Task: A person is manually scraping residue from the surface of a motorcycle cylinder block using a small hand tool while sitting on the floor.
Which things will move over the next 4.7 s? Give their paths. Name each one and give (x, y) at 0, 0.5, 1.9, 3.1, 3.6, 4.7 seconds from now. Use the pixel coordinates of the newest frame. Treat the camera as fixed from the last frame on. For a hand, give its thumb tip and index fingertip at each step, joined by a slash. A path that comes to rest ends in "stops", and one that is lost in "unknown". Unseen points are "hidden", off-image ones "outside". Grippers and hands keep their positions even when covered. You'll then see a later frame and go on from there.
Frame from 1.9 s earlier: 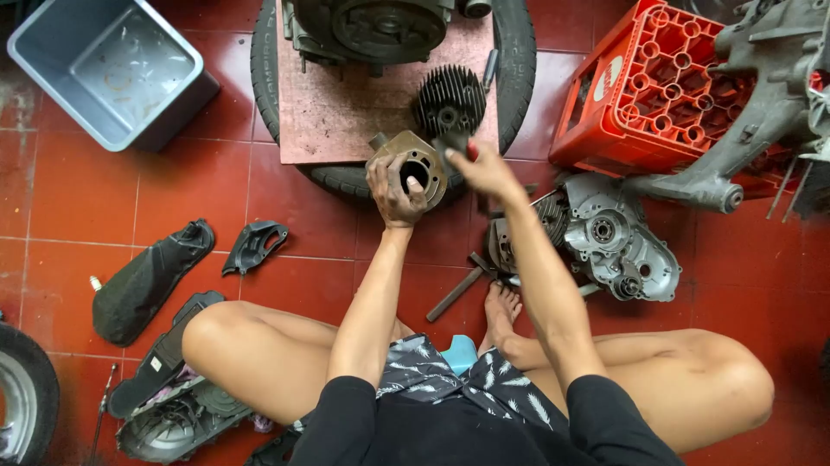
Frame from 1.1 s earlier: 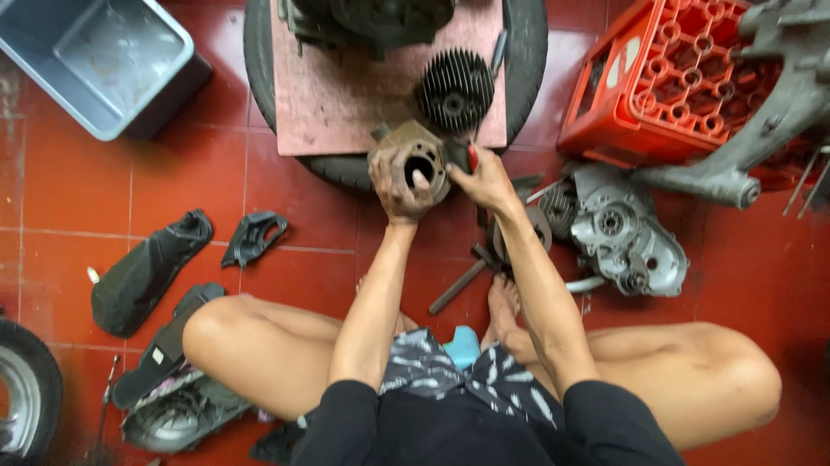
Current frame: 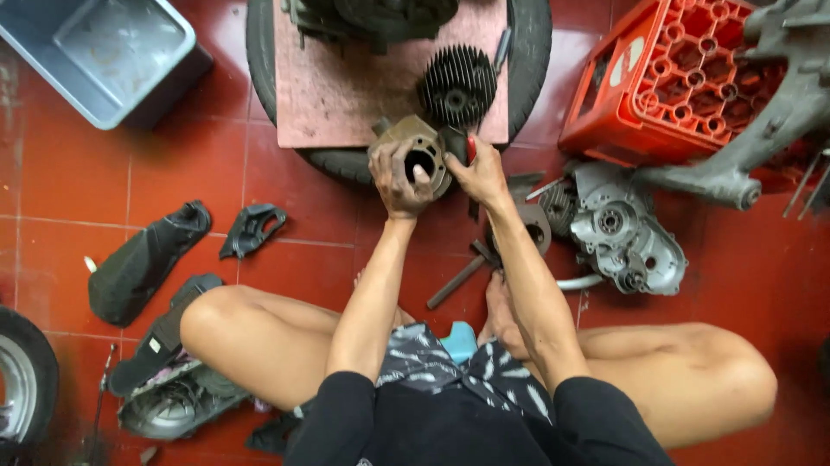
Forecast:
red-handled brush: (472, 164) (473, 163) (475, 166) (470, 156) (472, 162) (462, 144)
large dark sandpaper sheet: (454, 144) (457, 143) (457, 147) (451, 134) (454, 139) (443, 123)
right hand: (445, 157)/(457, 156) (449, 157)/(456, 152) (447, 161)/(458, 158) (441, 141)/(451, 140) (443, 147)/(453, 141) (434, 133)/(448, 127)

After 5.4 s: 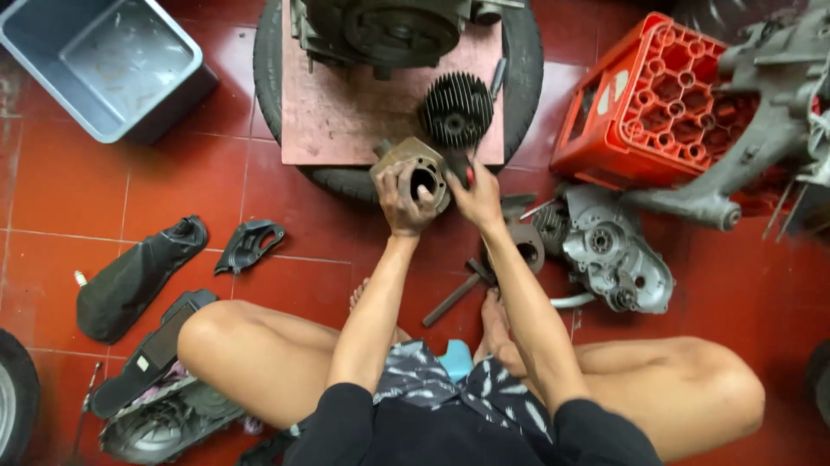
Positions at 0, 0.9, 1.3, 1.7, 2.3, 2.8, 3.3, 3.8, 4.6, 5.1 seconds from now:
red-handled brush: (471, 186) (468, 174) (469, 174) (469, 177) (454, 151) (462, 157) (475, 184) (474, 181) (474, 179) (459, 157)
large dark sandpaper sheet: (456, 163) (452, 151) (453, 153) (453, 153) (431, 133) (440, 141) (458, 164) (457, 159) (456, 157) (436, 142)
right hand: (446, 172)/(457, 163) (440, 160)/(453, 155) (443, 163)/(456, 157) (444, 164)/(454, 159) (428, 146)/(442, 140) (433, 153)/(444, 145) (451, 173)/(462, 170) (451, 173)/(460, 165) (449, 170)/(457, 161) (437, 155)/(450, 145)

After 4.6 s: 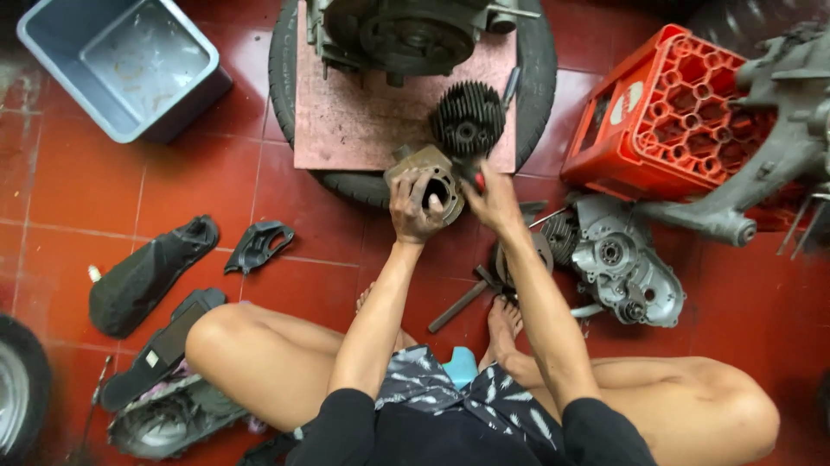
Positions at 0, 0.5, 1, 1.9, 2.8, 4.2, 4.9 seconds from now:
red-handled brush: (484, 193) (470, 170) (476, 177) (483, 197) (484, 202) (523, 157) (501, 170)
large dark sandpaper sheet: (467, 171) (447, 155) (454, 160) (465, 177) (467, 181) (553, 118) (489, 137)
right hand: (459, 183)/(468, 174) (448, 168)/(461, 159) (451, 172)/(464, 167) (461, 189)/(471, 184) (459, 189)/(473, 193) (546, 117)/(553, 115) (475, 141)/(481, 119)

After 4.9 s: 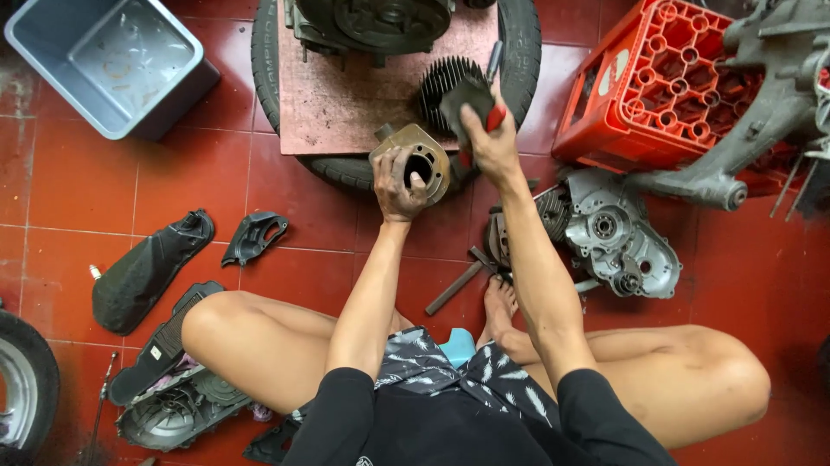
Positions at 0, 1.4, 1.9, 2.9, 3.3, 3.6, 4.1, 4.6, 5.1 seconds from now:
red-handled brush: (481, 136) (478, 130) (472, 156) (549, 151) (549, 200) (540, 200) (541, 194) (559, 181) (535, 246)
large dark sandpaper sheet: (467, 104) (465, 98) (454, 129) (577, 113) (577, 176) (567, 179) (570, 171) (603, 139) (593, 201)
small folded sandpaper piece: hidden hidden hidden (499, 187) (499, 187) (499, 187) (501, 196) (502, 208) (472, 247)
left hand: (418, 175)/(415, 146) (417, 174)/(414, 146) (419, 174)/(416, 146) (417, 175)/(413, 148) (425, 175)/(413, 146) (498, 208)/(502, 191) (484, 199)/(490, 185) (494, 218)/(510, 212) (459, 264)/(478, 250)
right hand: (452, 108)/(457, 85) (469, 99)/(483, 82) (447, 140)/(462, 112) (574, 105)/(562, 130) (573, 169)/(566, 185) (568, 172)/(559, 182) (566, 165)/(560, 181) (601, 140)/(588, 176) (591, 206)/(571, 241)

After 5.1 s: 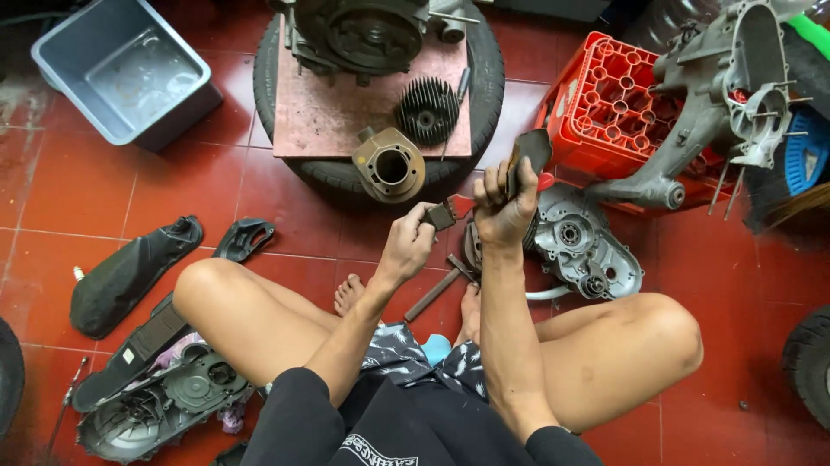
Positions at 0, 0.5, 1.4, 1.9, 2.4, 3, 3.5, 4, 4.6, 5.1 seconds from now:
red-handled brush: (488, 198) (475, 209) (488, 206) (420, 195) (448, 199) (464, 152) (456, 167) (447, 176) (463, 151) (456, 142)
large dark sandpaper sheet: (529, 154) (514, 169) (531, 159) (512, 163) hidden hidden hidden hidden hidden hidden
small folded sandpaper piece: (440, 216) (423, 224) (444, 219) (387, 218) (412, 210) (427, 148) (427, 188) (428, 204) (428, 154) (426, 151)
left hand: (428, 226)/(445, 216) (429, 225)/(441, 220) (455, 222)/(458, 231) (401, 212)/(405, 213) (420, 208)/(418, 217) (392, 139)/(393, 147) (382, 136)/(387, 149) stops
right hand: (528, 158)/(517, 192) (507, 172)/(498, 199) (527, 166)/(516, 180) (492, 169)/(509, 151) (424, 203)/(425, 211) (441, 160)/(449, 166) (428, 179)/(441, 190) (428, 211)/(442, 220) (427, 182)/(439, 192) (432, 169)/(447, 178)

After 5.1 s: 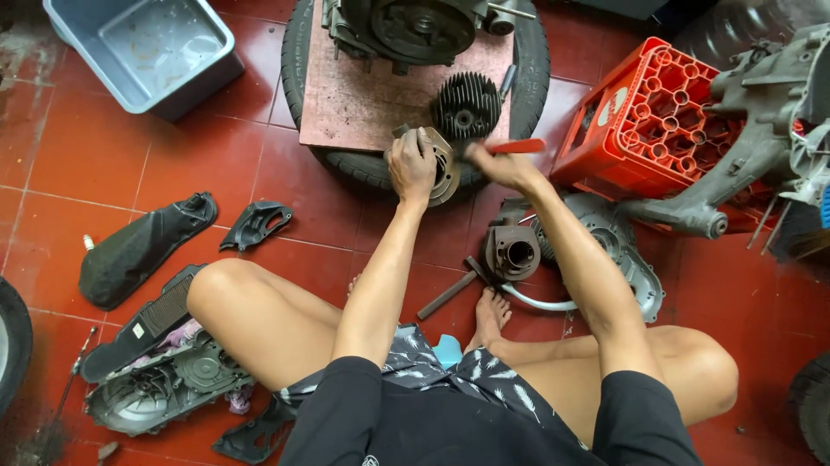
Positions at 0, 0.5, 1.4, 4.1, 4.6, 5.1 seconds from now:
red-handled brush: (499, 148) (501, 156) (494, 151) (486, 213) (473, 222) (503, 164)
small folded sandpaper piece: (463, 151) (462, 159) (462, 171) (457, 194) (448, 200) (462, 156)
left hand: (423, 130)/(424, 143) (424, 130)/(425, 144) (423, 129)/(424, 143) (393, 178)/(393, 145) (405, 184)/(393, 139) (433, 207)/(407, 144)
right hand: (469, 175)/(482, 185) (467, 181)/(480, 193) (469, 167)/(482, 183) (462, 208)/(464, 203) (443, 209)/(449, 224) (466, 156)/(474, 170)

